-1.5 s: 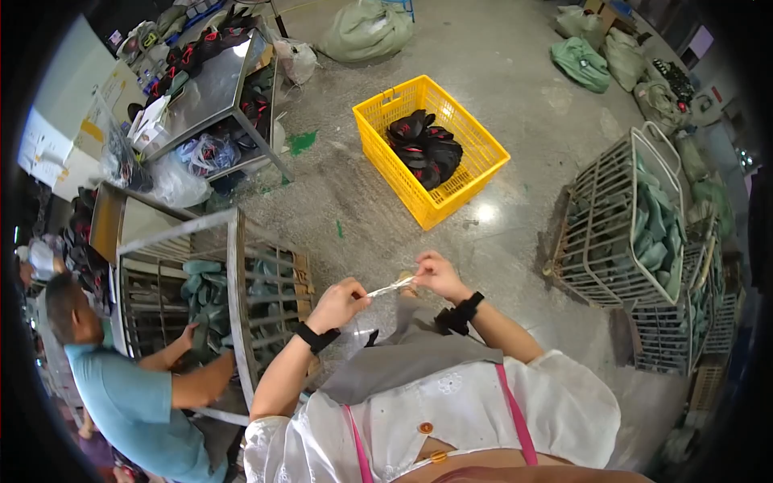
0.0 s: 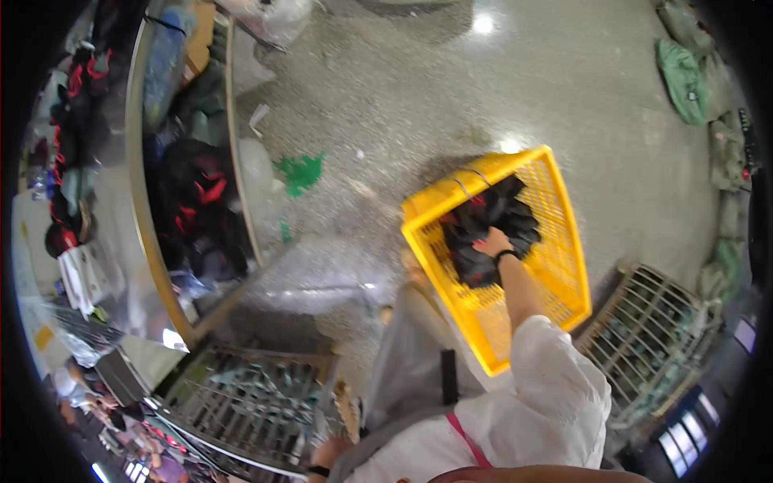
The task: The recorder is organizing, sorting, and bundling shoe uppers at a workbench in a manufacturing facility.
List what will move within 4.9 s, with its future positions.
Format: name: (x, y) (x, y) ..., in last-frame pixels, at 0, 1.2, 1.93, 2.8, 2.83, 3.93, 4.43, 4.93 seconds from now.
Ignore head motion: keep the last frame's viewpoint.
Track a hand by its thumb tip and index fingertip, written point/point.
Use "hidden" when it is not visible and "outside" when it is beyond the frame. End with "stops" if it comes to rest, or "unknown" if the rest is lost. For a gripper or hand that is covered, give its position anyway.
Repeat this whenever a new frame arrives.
stack of black and red shoe uppers: (473, 235) (502, 453) (81, 286) (124, 245) (132, 248) (139, 280) stops
stack of black and red shoe uppers: (510, 223) (510, 257) (58, 153) (137, 110) (144, 110) (131, 176) (90, 168) (80, 169)
folded white strip: hidden (270, 324) hidden (152, 337) (154, 340) hidden (217, 297) (174, 347)
left hand: (325, 435)/(324, 431) (323, 338)/(326, 320) (161, 317)/(172, 298) (144, 288)/(141, 319) (145, 291)/(145, 319) (169, 314)/(159, 327) (220, 262)/(211, 265) (157, 262)/(166, 274)
right hand: (473, 248)/(489, 232) (645, 415)/(688, 403) unknown

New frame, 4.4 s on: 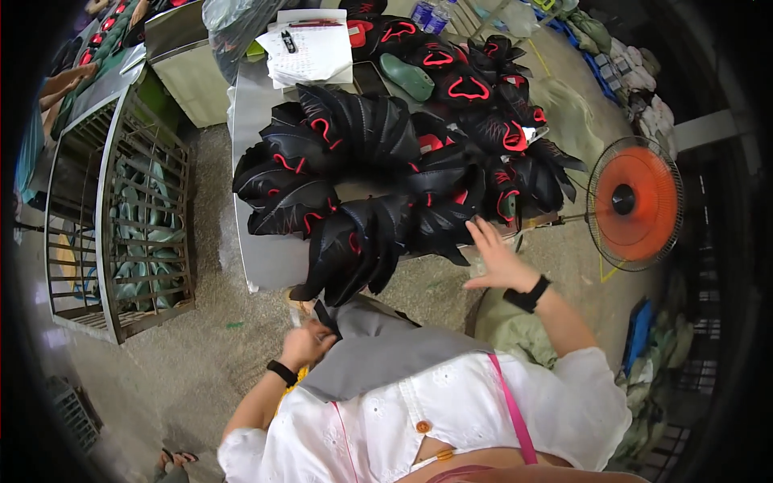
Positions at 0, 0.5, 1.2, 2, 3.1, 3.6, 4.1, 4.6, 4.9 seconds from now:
stack of black and red shoe uppers: (290, 169) (289, 178) (273, 199) (284, 195) (290, 203) (286, 179) (278, 185) (279, 175) (293, 172)
stack of black and red shoe uppers: (425, 199) (431, 185) (408, 187) (410, 168) (426, 180) (418, 180) (413, 178) (413, 178) (420, 173)
folded white strip: (297, 318) (250, 285) (168, 212) (252, 144) hidden (326, 193) hidden hidden hidden
long white tying string: hidden hidden hidden (341, 148) hidden (367, 159) (348, 151) (338, 150) (377, 152)
left hand: (332, 337)/(321, 312) (330, 285)/(315, 282) (229, 221)/(226, 210) (291, 174)/(295, 158) (367, 176)/(376, 178) (345, 153)/(332, 167) (354, 164)/(354, 175) (352, 161)/(351, 164) (376, 161)/(369, 150)
right hand: (465, 281)/(469, 225) (463, 225)/(453, 189) (407, 165)/(389, 152) (417, 128)/(429, 126) (391, 158)/(388, 142) (408, 171)/(382, 147) (364, 166)/(358, 160) (358, 155)/(369, 158) (382, 136)/(383, 140)

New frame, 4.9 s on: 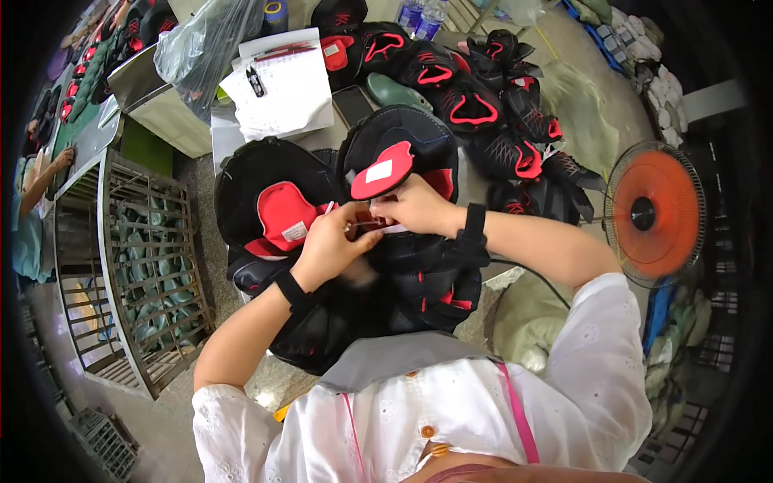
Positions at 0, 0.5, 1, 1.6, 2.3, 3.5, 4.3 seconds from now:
stack of black and red shoe uppers: (284, 254) (284, 252) (283, 277) (318, 288) (300, 265) (297, 239) (297, 239)
stack of black and red shoe uppers: (423, 248) (433, 260) (436, 241) (431, 205) (446, 201) (441, 202) (444, 208)
folded white strip: hidden hidden hidden (292, 151) (276, 144) (342, 175) hidden
long white tying string: (372, 225) (361, 209) (352, 197) (408, 94) (446, 82) (437, 97) (487, 88)
left hand: (372, 236)/(364, 219) (393, 210)/(390, 202) (358, 179)/(362, 182) (309, 167)/(305, 166) (306, 157)/(301, 156) (419, 147)/(407, 106) (459, 147)/(452, 128)
right hand: (376, 206)/(378, 209) (339, 185)/(345, 196) (371, 186)/(378, 182) (426, 137)/(433, 130) (437, 113)/(437, 109) (439, 113)/(442, 115) (560, 134)/(556, 133)

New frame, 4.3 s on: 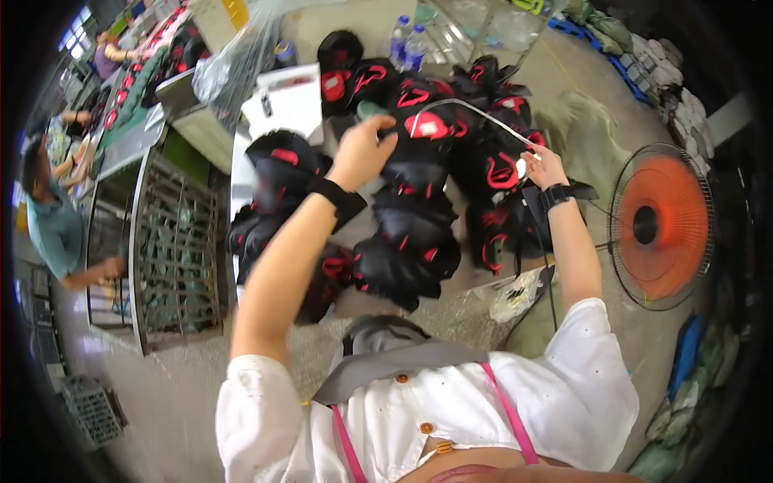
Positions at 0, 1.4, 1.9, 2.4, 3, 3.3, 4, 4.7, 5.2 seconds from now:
stack of black and red shoe uppers: (268, 223) (254, 226) (260, 234) (281, 244) (213, 238) (176, 178) (143, 92) (172, 76) (174, 89)
stack of black and red shoe uppers: (411, 211) (415, 202) (399, 196) stops
folded white strip: hidden (183, 283) hidden hidden hidden (136, 205) hidden hidden hidden
long white tying string: (471, 109) (351, 101) stops
left hand: (392, 141)/(390, 127) (210, 283)/(216, 269) (235, 295)/(233, 274) (246, 297)/(244, 262) (191, 284)/(187, 237) (150, 231)/(138, 201) (122, 133)/(111, 123) (156, 103)/(148, 94) (154, 106)/(152, 96)
right hand: (536, 142)/(533, 142) (391, 314)/(385, 310) (289, 196)/(279, 180) (284, 189)/(318, 181) (187, 234)/(211, 202) (145, 213)/(168, 148) (127, 66)/(136, 60) (158, 61)/(171, 56) (169, 65)/(182, 62)

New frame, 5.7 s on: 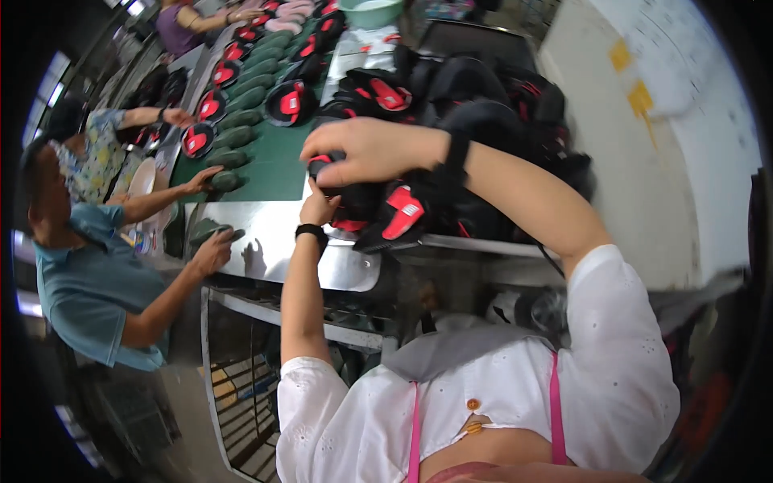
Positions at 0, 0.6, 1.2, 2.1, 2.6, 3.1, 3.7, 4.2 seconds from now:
stack of black and red shoe uppers: (356, 133) hidden hidden (363, 72) stops
stack of black and red shoe uppers: (636, 417) (636, 417) (629, 418) outside outside outside (121, 408) (100, 359)
folded white strip: hidden hidden hidden outside outside outside (155, 431) (118, 392)
long white tying string: (664, 380) (664, 380) hidden hidden outside outside hidden hidden
left hand: (336, 198)/(315, 178) (624, 383)/(630, 377) (648, 389)/(649, 383) outside outside outside (149, 434)/(148, 426) (113, 389)/(112, 386)
right hand: (332, 182)/(317, 161) (573, 459)/(575, 457) (573, 451)/(576, 452) outside outside outside (123, 398)/(121, 396) (98, 344)/(98, 345)

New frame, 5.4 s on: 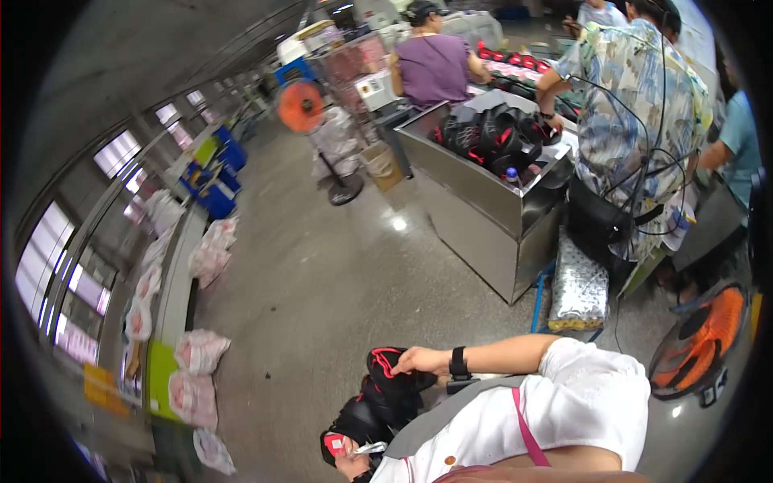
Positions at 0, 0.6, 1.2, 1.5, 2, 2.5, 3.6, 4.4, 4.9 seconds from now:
stack of black and red shoe uppers: (374, 408) (412, 60) (518, 118) (512, 112) (480, 90) hidden hidden hidden hidden
folded white strip: (368, 449) (377, 116) (468, 126) (471, 119) (439, 72) (486, 373) hidden hidden hidden
long white tying string: hidden (457, 105) (509, 111) (533, 114) (446, 259) (480, 391) hidden hidden hidden
left hand: (329, 447)/(346, 434) (355, 89)/(363, 93) (478, 107)/(475, 117) (473, 104)/(476, 101) (434, 77)/(436, 79) (477, 372)/(480, 374) unknown
right hand: (394, 371)/(402, 376) (465, 98)/(469, 104) (529, 147)/(531, 150) (519, 124)/(524, 127) (396, 331)/(388, 335) (471, 407)/(471, 408) unknown

